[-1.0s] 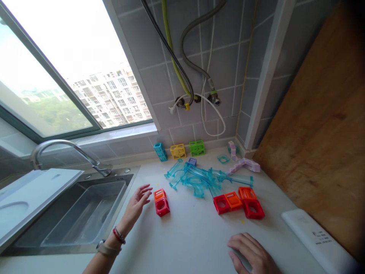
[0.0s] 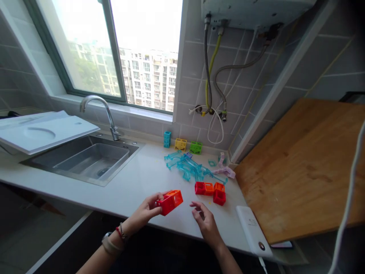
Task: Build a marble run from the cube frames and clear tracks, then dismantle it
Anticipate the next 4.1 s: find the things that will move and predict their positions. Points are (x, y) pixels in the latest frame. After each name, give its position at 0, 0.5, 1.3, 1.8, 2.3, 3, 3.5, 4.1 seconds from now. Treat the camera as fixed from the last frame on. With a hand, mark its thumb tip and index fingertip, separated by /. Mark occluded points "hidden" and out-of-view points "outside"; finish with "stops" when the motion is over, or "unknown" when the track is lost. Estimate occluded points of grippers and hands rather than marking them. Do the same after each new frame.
red cube frame: (166, 204) (182, 215) (175, 202) (176, 204) (187, 212) (204, 196) (202, 195) (205, 198)
red cube frame: (200, 188) (200, 188) (200, 188) (200, 188) (200, 188) (200, 188) (195, 186) (181, 186)
orange cube frame: (176, 198) (195, 214) (215, 212) (221, 215) (226, 215) stops
left hand: (166, 208)/(162, 207) (185, 221)/(183, 205) (178, 204)/(179, 194) (181, 210)/(180, 197) (188, 223)/(188, 195) (198, 193)/(199, 175) (194, 193)/(197, 183) (179, 194)/(182, 182)
right hand: (194, 211)/(191, 203) (193, 215)/(194, 206) (212, 216)/(216, 203) (219, 215)/(222, 205) (187, 220)/(191, 200) (212, 190)/(211, 184) (208, 188)/(208, 183) (212, 191)/(210, 184)

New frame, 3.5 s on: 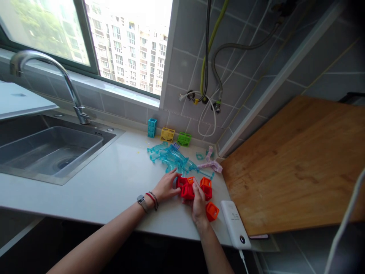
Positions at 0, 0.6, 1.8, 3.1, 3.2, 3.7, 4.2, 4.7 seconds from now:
red cube frame: (188, 193) (191, 196) (156, 204) (158, 195) (159, 194) (158, 193) (154, 187) (154, 187)
red cube frame: (181, 183) (165, 184) (154, 198) (156, 203) (158, 202) (157, 201) (153, 195) (153, 195)
left hand: (180, 190)/(184, 179) (162, 194)/(167, 180) (154, 207)/(159, 193) (156, 208)/(159, 194) (156, 207)/(159, 194) (154, 205)/(157, 192) (147, 196)/(143, 177) (186, 229)/(199, 217)
right hand: (195, 185)/(195, 179) (199, 189)/(197, 180) (157, 211)/(160, 195) (157, 207)/(164, 184) (157, 207)/(165, 184) (156, 209)/(165, 186) (211, 197)/(211, 192) (211, 195)/(209, 193)

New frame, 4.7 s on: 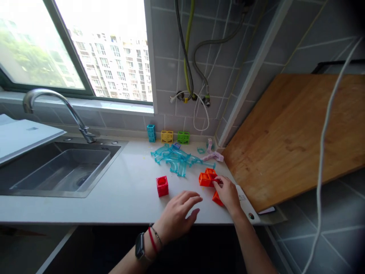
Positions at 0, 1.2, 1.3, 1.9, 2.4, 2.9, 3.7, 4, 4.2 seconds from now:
red cube frame: (213, 182) (216, 176) (215, 177) (191, 189) (161, 178) (160, 180) (162, 179) stops
orange cube frame: (204, 180) (191, 186) (191, 184) (190, 185) stops
left hand: (195, 211)/(204, 199) (194, 189)/(195, 181) (194, 189)/(195, 181) (162, 202)/(160, 193) (163, 194)/(162, 180) stops
right hand: (215, 181)/(214, 181) (219, 180)/(216, 178) (220, 179)/(216, 179) (193, 192)/(191, 180) (162, 182)/(156, 171) (162, 184)/(154, 175) (162, 187)/(162, 168) (163, 190)/(164, 172) (165, 188)/(164, 177)

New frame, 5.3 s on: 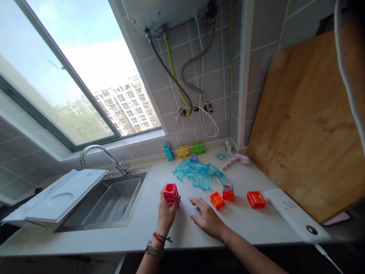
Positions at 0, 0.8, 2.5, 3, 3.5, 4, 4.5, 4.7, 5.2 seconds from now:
red cube frame: (171, 197) (160, 159) hidden (163, 155) stops
red cube frame: (172, 202) (162, 163) hidden (165, 160) stops
red cube frame: (170, 191) (158, 155) hidden (161, 151) stops
left hand: (178, 196)/(170, 187) (164, 158)/(160, 158) unknown
right hand: (193, 217)/(188, 200) (192, 211)/(189, 210) (192, 213)/(191, 216) (191, 211)/(190, 216) (222, 227)/(218, 226) (231, 204)/(236, 189) (229, 196)/(235, 183) (229, 198)/(232, 187) (228, 201)/(231, 190)

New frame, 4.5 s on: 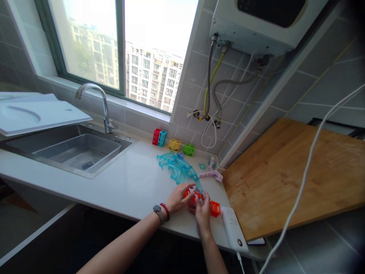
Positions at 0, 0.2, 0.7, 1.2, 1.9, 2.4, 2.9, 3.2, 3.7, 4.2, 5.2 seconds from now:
orange cube frame: (187, 195) (188, 195) (187, 197) (187, 197) (187, 196) (186, 198) (154, 187) (156, 185) (158, 186) (166, 192) (167, 200)
orange cube frame: (197, 197) (198, 197) (197, 199) (200, 201) (202, 203) (202, 202) (200, 204) (200, 205) (198, 203) (190, 200) (170, 195)
left hand: (193, 194)/(196, 185) (193, 196)/(198, 188) (191, 199)/(198, 189) (190, 198)/(198, 187) (191, 200)/(197, 192) (192, 201)/(195, 196) (159, 179)/(161, 180) (164, 191)/(161, 178) (164, 193)/(161, 181) (168, 199)/(169, 188) (167, 205)/(169, 198)
right hand: (197, 196)/(204, 190) (197, 197)/(202, 191) (195, 199)/(200, 194) (201, 203)/(203, 199) (208, 204)/(203, 199) (207, 203)/(202, 200) (206, 204)/(201, 200) (206, 203)/(202, 199) (193, 205)/(200, 199) (186, 205)/(191, 192) (167, 203)/(170, 187)

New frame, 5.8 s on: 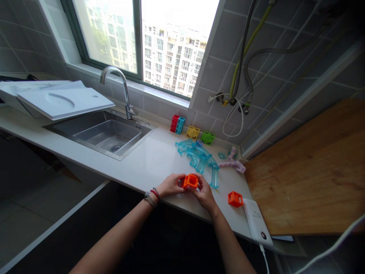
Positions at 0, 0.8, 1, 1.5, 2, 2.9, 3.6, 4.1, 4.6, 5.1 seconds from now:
orange cube frame: (235, 199) (235, 199) (235, 199) (235, 199) (235, 199) (229, 195) (196, 173) stops
orange cube frame: (192, 181) (193, 176) (193, 173) (193, 174) (190, 174) (190, 177) (191, 180) stops
right hand: (189, 188)/(192, 175) (190, 186)/(197, 170) (193, 183)/(200, 169) (196, 182)/(198, 173) (204, 190)/(204, 182) (231, 194)/(232, 188) (197, 179)/(197, 167) stops

